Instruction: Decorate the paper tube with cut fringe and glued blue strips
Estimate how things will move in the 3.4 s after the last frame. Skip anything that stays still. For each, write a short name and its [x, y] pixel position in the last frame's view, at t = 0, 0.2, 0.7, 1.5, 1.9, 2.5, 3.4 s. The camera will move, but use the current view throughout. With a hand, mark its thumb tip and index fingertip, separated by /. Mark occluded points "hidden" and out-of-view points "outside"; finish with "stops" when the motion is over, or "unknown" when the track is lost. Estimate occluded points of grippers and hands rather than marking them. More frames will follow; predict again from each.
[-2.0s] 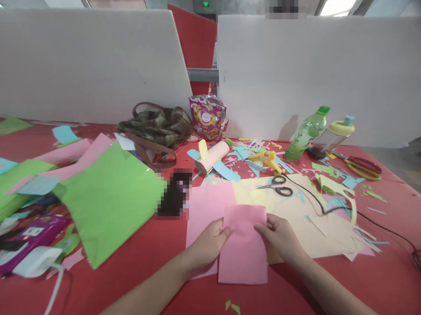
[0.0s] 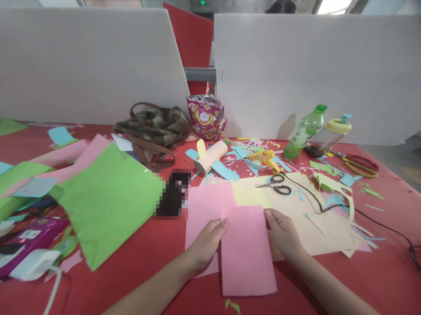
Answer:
small pink paper sheet: [247, 250] [247, 253] [245, 209] [246, 228] [250, 236] [247, 252] [239, 245]
left hand: [228, 219]/[233, 227] [226, 217]/[233, 222] [217, 209]/[229, 223] [233, 224]/[231, 235] [236, 230]/[229, 242] [231, 224]/[233, 237] [238, 242]/[238, 219]
right hand: [264, 213]/[258, 219] [258, 222]/[252, 212] [261, 214]/[261, 226] [261, 215]/[264, 223] [266, 210]/[270, 219] [266, 212]/[264, 218] [244, 244]/[236, 217]

